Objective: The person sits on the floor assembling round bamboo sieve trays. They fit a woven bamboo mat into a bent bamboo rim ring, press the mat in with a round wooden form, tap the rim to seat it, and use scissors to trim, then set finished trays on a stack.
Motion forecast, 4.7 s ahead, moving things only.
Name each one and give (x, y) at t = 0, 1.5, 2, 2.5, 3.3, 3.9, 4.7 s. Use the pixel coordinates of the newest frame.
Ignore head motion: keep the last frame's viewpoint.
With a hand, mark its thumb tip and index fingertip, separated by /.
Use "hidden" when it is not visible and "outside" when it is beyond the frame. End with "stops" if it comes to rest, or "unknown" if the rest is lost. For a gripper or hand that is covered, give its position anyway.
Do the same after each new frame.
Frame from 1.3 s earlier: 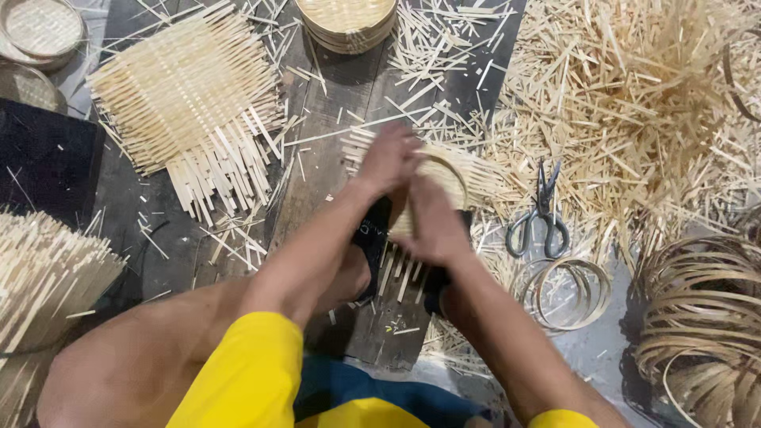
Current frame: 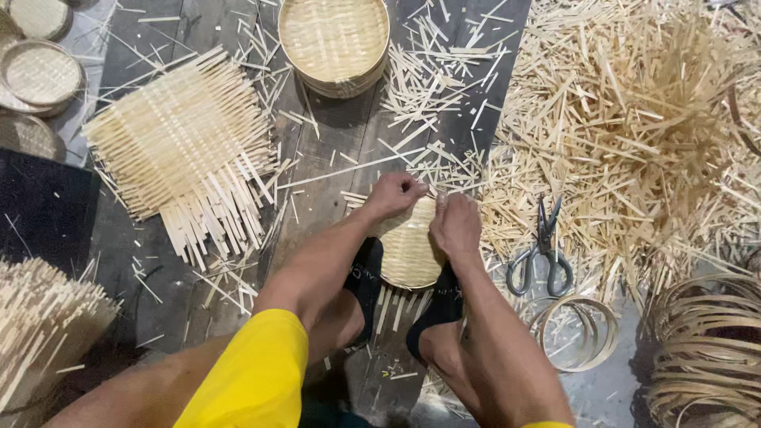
large metal scissors: (542, 251) (523, 243) (519, 266) (495, 293) (481, 263) (468, 247) (477, 245)
round wooden form: hidden (395, 248) (402, 249) (408, 232) (418, 240) (419, 251) (433, 249)
round woven bamboo tray: (411, 241) (398, 246) (405, 249) (411, 230) (422, 238) (423, 252) (433, 249)
left hand: (430, 188)/(416, 198) (366, 310)/(378, 283) (426, 276)/(426, 230) (435, 256)/(418, 209) (430, 269)/(431, 222) (410, 287)/(444, 241) (437, 279)/(455, 234)
right hand: (439, 197)/(445, 211) (498, 272)/(525, 260) (506, 284)/(520, 275) (485, 309)/(502, 297) (481, 269)/(498, 269) (478, 261)/(497, 252) (486, 264)/(506, 239)

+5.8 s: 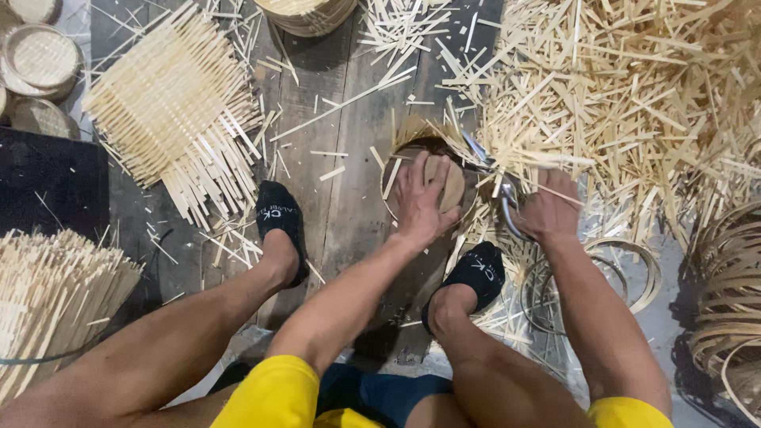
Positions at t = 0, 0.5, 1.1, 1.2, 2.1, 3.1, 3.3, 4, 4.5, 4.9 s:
large metal scissors: (497, 178) (482, 175) (499, 193) (497, 193) (521, 187) (558, 176) stops
round wooden form: (428, 184) (428, 187) (424, 189) (425, 189) (424, 200) (428, 206) (429, 205) (431, 191) (442, 189) (459, 211)
round woven bamboo tray: (428, 184) (427, 186) (425, 186) (425, 187) (425, 200) (427, 204) (427, 203) (431, 191) (441, 177) (419, 177)
left hand: (458, 216)/(451, 159) (427, 225)/(455, 172) (439, 224)/(446, 167) (433, 231)/(453, 174) (412, 241)/(455, 197) (410, 151)/(403, 151) (399, 182)/(392, 178) (409, 203)/(410, 205) (421, 190)/(417, 175) (399, 137)/(399, 140)
right hand: (503, 201)/(536, 173) (498, 200)/(528, 184) (498, 204)/(527, 193) (499, 198)/(528, 187) (517, 198)/(537, 201) (463, 218)/(464, 224) (464, 221)/(461, 224) (458, 220)/(455, 223) (453, 203)/(474, 178) (486, 215)/(477, 189)

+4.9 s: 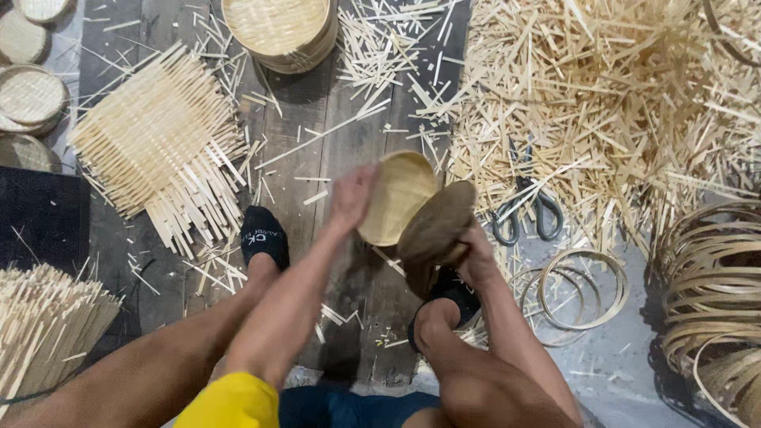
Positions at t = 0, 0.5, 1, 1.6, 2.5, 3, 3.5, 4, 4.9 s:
round wooden form: (436, 228) (444, 264) (435, 265) (438, 274) (404, 197) (409, 193) hidden hidden hidden
round woven bamboo tray: (397, 197) (375, 186) outside outside (270, 19) stops
square woven bamboo mat: (157, 131) (157, 131) (157, 131) (157, 131) (157, 131) (150, 123) (321, 145) (395, 196) (394, 199)
left hand: (376, 162)/(377, 164) (413, 223)/(406, 204) (321, 79)/(329, 59) (285, 46)/(298, 40) (263, 156)/(228, 113) (188, 151)/(188, 136) (375, 239)/(379, 205) (340, 197)/(316, 179) (376, 248)/(402, 207)
right hand: (461, 231)/(452, 208) (478, 266)/(454, 252) (465, 265)/(442, 253) (469, 269)/(443, 264) (426, 206)/(416, 198) (443, 210)/(438, 203) (498, 205)/(455, 195) (441, 218)/(448, 204) (468, 224)/(477, 219)

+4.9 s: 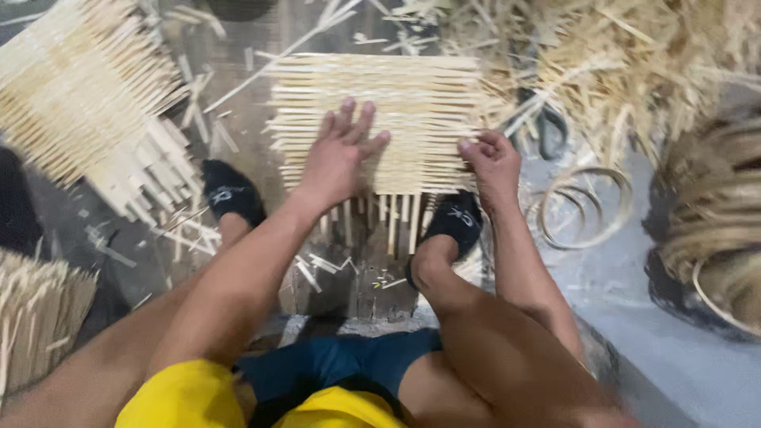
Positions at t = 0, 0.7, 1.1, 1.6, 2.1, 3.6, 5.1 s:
bamboo rim ring: (585, 208) (589, 213) (582, 231) (462, 302) (420, 311) (381, 216) (387, 165)
left hand: (363, 184)/(388, 133) (361, 186)/(382, 142) (434, 114)/(410, 71) (429, 64)/(436, 105) (363, 44)/(368, 159) (318, 38)/(322, 82) (308, 53)/(304, 101)
right hand: (465, 145)/(475, 138) (542, 234)/(551, 234) (574, 219)/(586, 213) (456, 197)/(470, 134) (407, 145)/(410, 142) (546, 76)/(489, 130) (504, 72)/(495, 132)

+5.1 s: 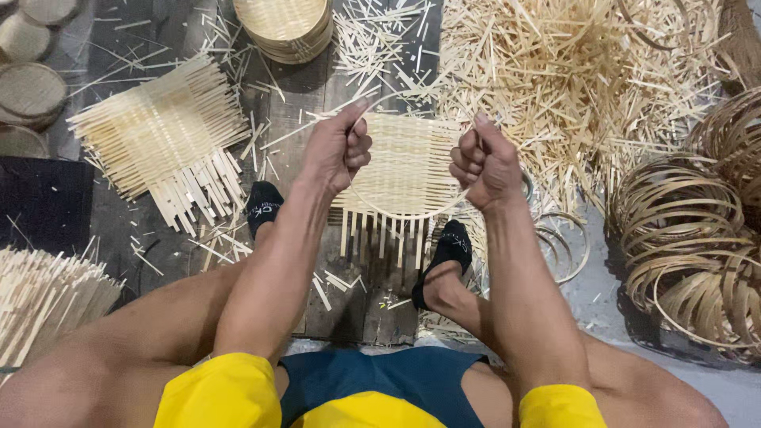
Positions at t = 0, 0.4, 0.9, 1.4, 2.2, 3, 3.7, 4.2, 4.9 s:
large metal scissors: (521, 181) (521, 181) (521, 181) (521, 181) (521, 181) (521, 181) (521, 181) (521, 181) (499, 172)
square woven bamboo mat: (398, 166) (398, 166) (398, 166) (398, 166) (398, 166) (394, 161) (384, 168) (383, 159) (389, 174)
bamboo rim ring: (413, 152) (396, 148) (387, 172) (386, 172) (388, 174) (398, 172) (387, 174) (388, 164) (386, 183)
left hand: (360, 101)/(353, 129) (338, 105)/(352, 116) (346, 165)/(342, 155) (346, 167)/(342, 160) (349, 167)/(343, 160) (399, 132)/(401, 133) (402, 110)/(394, 122) (411, 144)/(392, 115) (394, 244)/(392, 219)
right hand: (481, 113)/(478, 151) (451, 142)/(454, 134) (427, 172)/(433, 164) (426, 170)/(431, 166) (425, 172)/(428, 170) (374, 211)/(375, 178) (414, 134)/(417, 145) (432, 130)/(433, 124) (489, 196)/(510, 182)

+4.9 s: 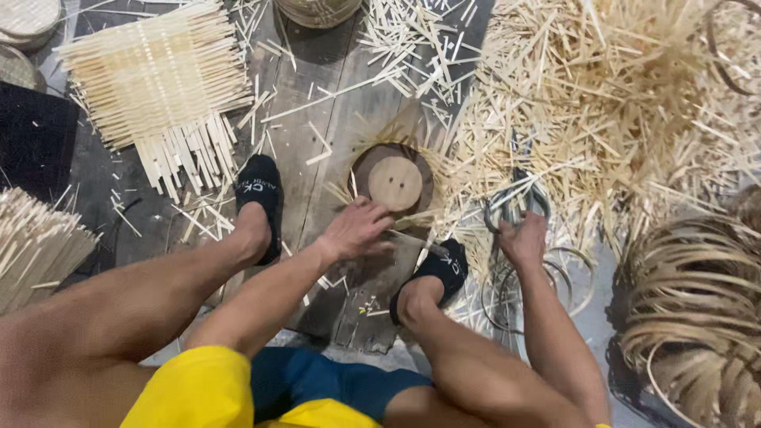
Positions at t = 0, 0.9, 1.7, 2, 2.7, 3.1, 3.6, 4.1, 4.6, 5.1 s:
large metal scissors: (518, 190) (467, 246) (464, 206) (475, 208) (461, 202) (466, 199) (467, 194) (468, 194) (464, 199) (453, 192)
round wooden form: (394, 181) (414, 185) (412, 190) (408, 187) (405, 194) stops
square woven bamboo mat: (398, 178) (416, 185) (411, 189) (408, 187) (407, 191) (405, 188) (405, 186) (406, 191) stops
bamboo rim ring: (394, 184) (413, 186) (412, 190) (406, 186) (406, 194) stops
left hand: (389, 251)/(392, 224) (437, 213)/(412, 160) (419, 229)/(429, 171) (423, 219)/(429, 170) (395, 234)/(432, 203) (413, 224)/(424, 173) (409, 226)/(422, 169) (402, 223)/(418, 171) (414, 218)/(422, 168) (394, 225)/(424, 184)
right hand: (501, 217)/(527, 207) (462, 254)/(478, 252) (471, 217)/(497, 212) (484, 226)/(501, 207) (478, 209)/(489, 208) (484, 211)/(496, 213) (480, 217)/(498, 208) (476, 212)/(495, 200) (465, 212)/(490, 207) (466, 209)/(485, 196)

